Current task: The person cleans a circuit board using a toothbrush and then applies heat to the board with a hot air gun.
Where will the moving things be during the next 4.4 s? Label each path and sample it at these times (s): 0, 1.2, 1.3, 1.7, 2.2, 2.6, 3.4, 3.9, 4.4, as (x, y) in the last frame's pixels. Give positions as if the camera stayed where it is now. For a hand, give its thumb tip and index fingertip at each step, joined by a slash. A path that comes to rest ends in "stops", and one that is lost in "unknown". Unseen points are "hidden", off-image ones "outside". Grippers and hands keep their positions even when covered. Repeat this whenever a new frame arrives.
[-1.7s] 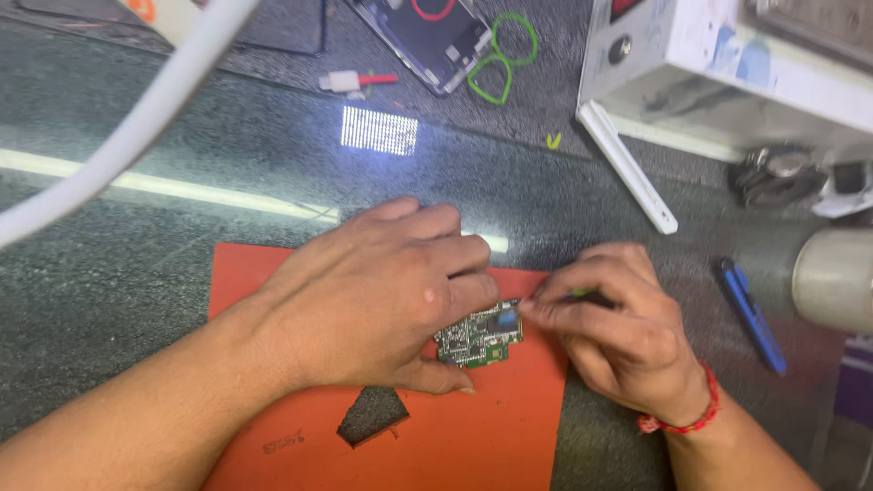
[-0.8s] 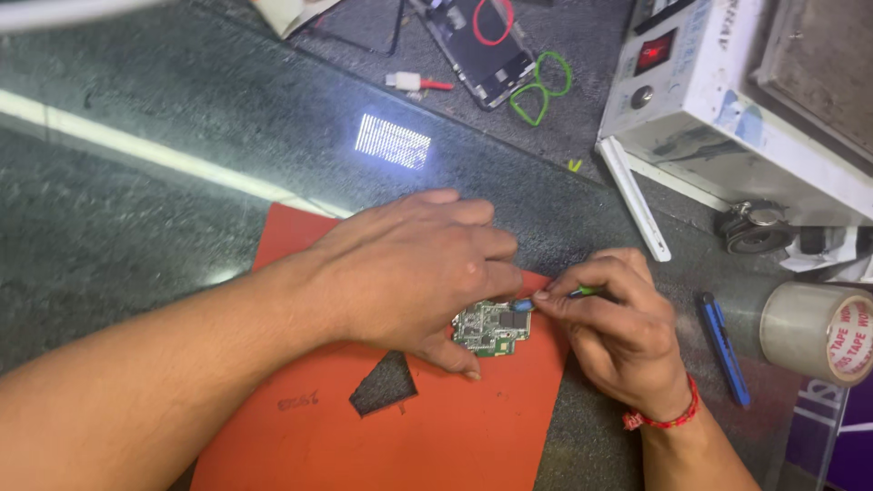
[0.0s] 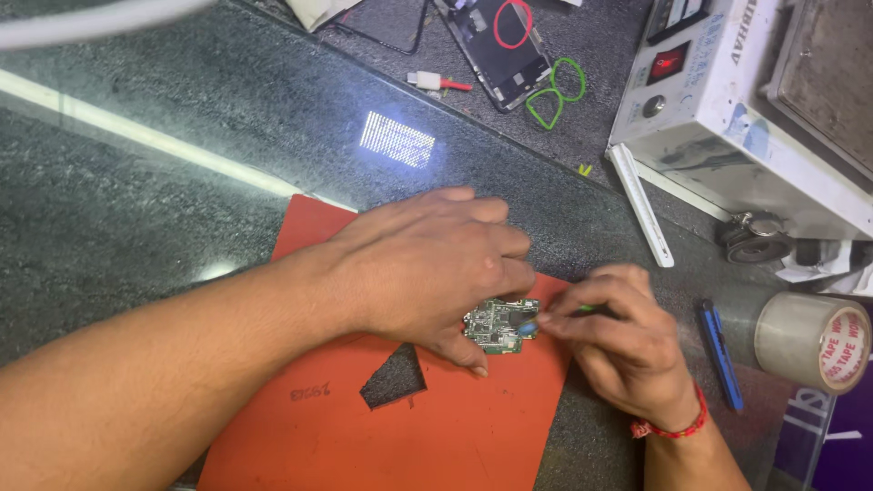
blue and green toothbrush: (559, 316) (542, 329) (539, 313) (537, 330) (537, 332) (535, 325) (534, 329) (541, 310) (544, 319)
left hand: (465, 372)/(516, 294) (473, 370)/(524, 291) (472, 370)/(530, 292) stops
right hand: (567, 332)/(547, 324) (536, 342)/(529, 337) (532, 325)/(529, 319) (527, 346)/(522, 337) (532, 351)/(523, 341) (528, 343)/(524, 333) (528, 345)/(523, 337) (539, 319)/(531, 313) (538, 328)/(534, 324)

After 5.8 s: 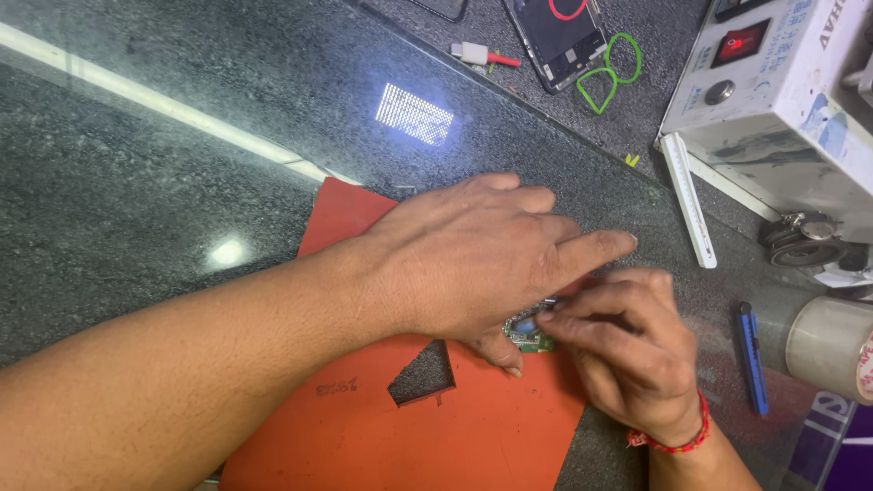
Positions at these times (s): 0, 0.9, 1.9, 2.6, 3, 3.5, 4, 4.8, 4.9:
small green circuit board: (531, 330) (572, 316) (584, 324) (581, 324) (584, 319) (588, 329) (592, 325) (588, 320) (587, 312)
blue and green toothbrush: (557, 315) (622, 324) (690, 292) (642, 370) (651, 358) (635, 330) (635, 325) (638, 319) (650, 322)
left hand: (506, 371)/(632, 233) (533, 372)/(578, 288) (538, 370)/(564, 288) (539, 355)/(589, 302) (543, 363)/(604, 301) (551, 365)/(594, 321) (547, 357)/(592, 319) (548, 349)/(585, 313) (543, 349)/(585, 294)
right hand: (552, 327)/(546, 320) (618, 334)/(614, 328) (681, 285)/(689, 269) (594, 338)/(617, 327) (608, 326)/(630, 302) (617, 344)/(611, 325) (625, 342)/(617, 313) (620, 334)/(620, 299) (623, 322)/(637, 285)

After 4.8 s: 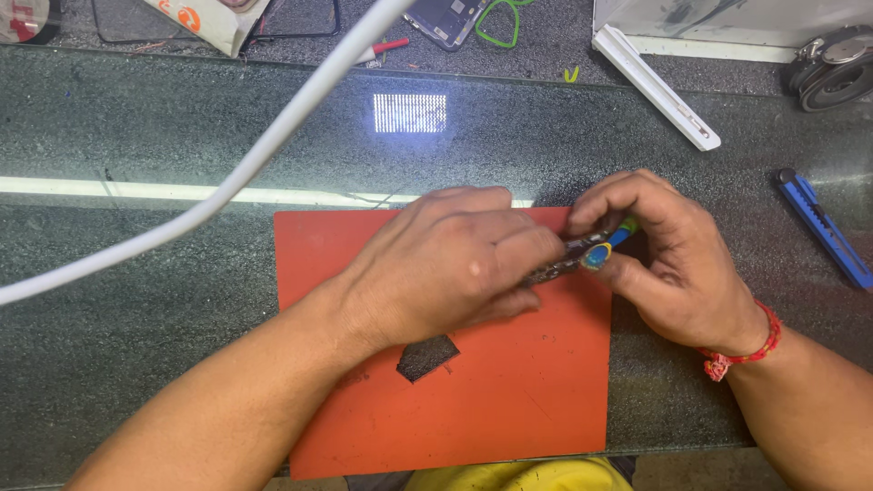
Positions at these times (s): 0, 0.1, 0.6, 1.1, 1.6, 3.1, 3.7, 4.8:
small green circuit board: (559, 262) (552, 255) (535, 291) (542, 300) (542, 301) (536, 262) (538, 259) (542, 249)
blue and green toothbrush: (617, 237) (626, 236) (607, 250) (625, 247) (628, 243) (620, 258) (633, 271) (630, 266)
left hand: (528, 306)/(539, 260) (522, 308)/(532, 241) (500, 346)/(500, 274) (503, 349)/(524, 274) (506, 351)/(523, 275) (524, 307)/(506, 234) (524, 314)/(538, 239) (545, 262)/(540, 250)
right hand: (607, 259)/(589, 226) (601, 248)/(596, 206) (582, 254)/(583, 241) (565, 268)/(589, 247) (561, 271)/(591, 245) (584, 259)/(588, 251) (569, 265)/(588, 237) (572, 272)/(588, 248)

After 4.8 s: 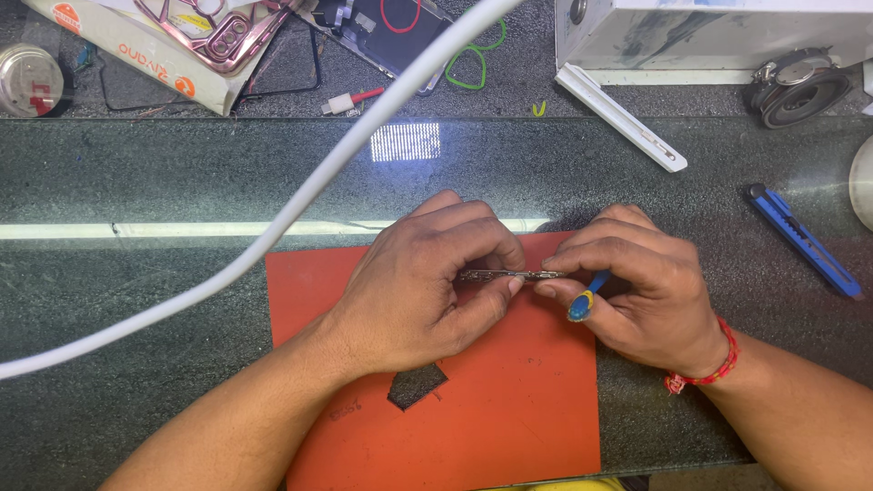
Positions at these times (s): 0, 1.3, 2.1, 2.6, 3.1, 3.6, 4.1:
small green circuit board: (510, 274) (511, 280) (492, 288) stops
blue and green toothbrush: (596, 285) (590, 290) (563, 265) (534, 280) (538, 207) (530, 191) (529, 192)
left hand: (512, 286)/(506, 275) (511, 294)/(499, 282) (518, 292)/(505, 250) (526, 303)/(506, 280) (487, 224)/(470, 209) (482, 214)/(463, 193) (483, 215)/(462, 198)
right hand: (543, 293)/(556, 270) (540, 301)/(552, 278) (557, 270)/(554, 253) (548, 286)/(536, 266) (662, 220)/(653, 191) (699, 236)/(758, 224) (736, 376)/(712, 279)

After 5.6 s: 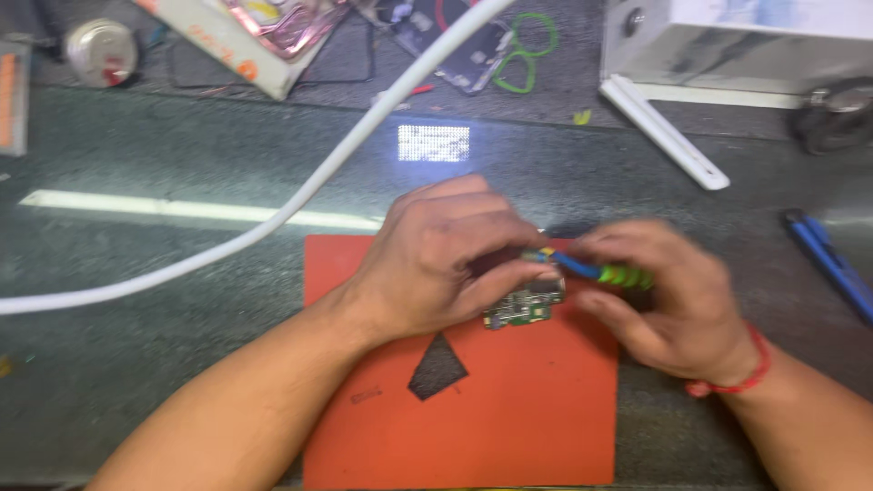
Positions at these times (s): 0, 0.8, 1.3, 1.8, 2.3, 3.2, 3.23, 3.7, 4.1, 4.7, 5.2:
small green circuit board: (524, 300) (525, 263) (524, 285) (529, 285) (539, 291) (539, 298) (539, 298) (542, 298) (539, 307) stops
blue and green toothbrush: (584, 269) (583, 239) (595, 259) (573, 274) (580, 271) (581, 266) (577, 271) (590, 255) (566, 280) (577, 273) (573, 279)
left hand: (544, 279)/(536, 248) (539, 304)/(551, 203) (534, 333)/(563, 241) (530, 329)/(535, 254) (531, 332)/(530, 261) (528, 334)/(533, 261) (528, 333)/(533, 261) (520, 330)/(530, 265) (531, 326)/(533, 264) (533, 326)/(524, 270) (534, 335)/(521, 278)
right hand: (588, 298)/(592, 245) (616, 262)/(587, 242) (595, 287)/(567, 279) (587, 281)/(570, 278) (592, 282)/(579, 281) (578, 283)/(568, 277) (575, 284)/(565, 278) (587, 271)/(579, 269) (579, 287)/(564, 281) (583, 280)/(581, 279) (581, 288)/(575, 285)

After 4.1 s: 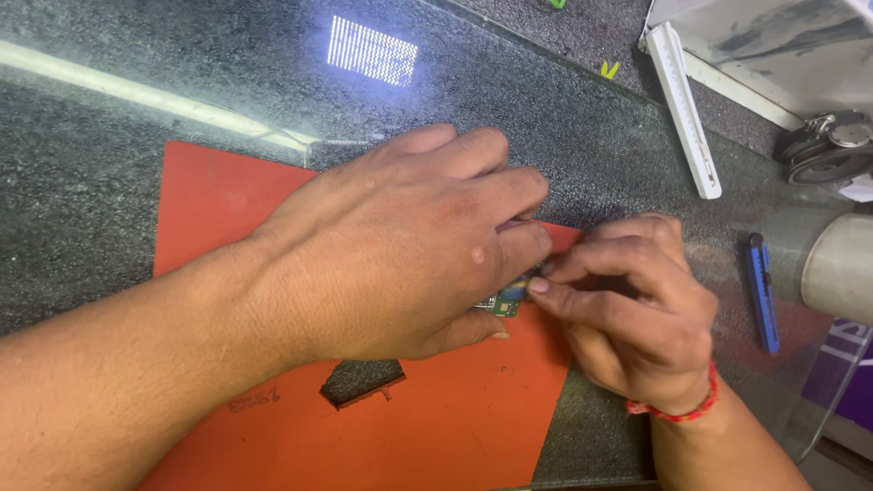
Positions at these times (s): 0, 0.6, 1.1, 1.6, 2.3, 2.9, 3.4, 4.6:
blue and green toothbrush: (546, 281) (561, 275) (555, 282) (570, 290) (576, 261) (589, 254) (588, 255) (551, 295)
left hand: (495, 329)/(519, 256) (500, 333)/(510, 262) (499, 344)/(502, 271) (505, 349)/(493, 281) (497, 336)/(520, 254) (492, 335)/(516, 261) (495, 334)/(524, 255) (481, 352)/(545, 250)
right hand: (556, 290)/(547, 283) (563, 283)/(565, 285) (560, 293)/(558, 291) (570, 298)/(570, 289) (574, 278)/(569, 273) (573, 275)/(571, 270) (569, 281)/(570, 273) (561, 303)/(559, 306)

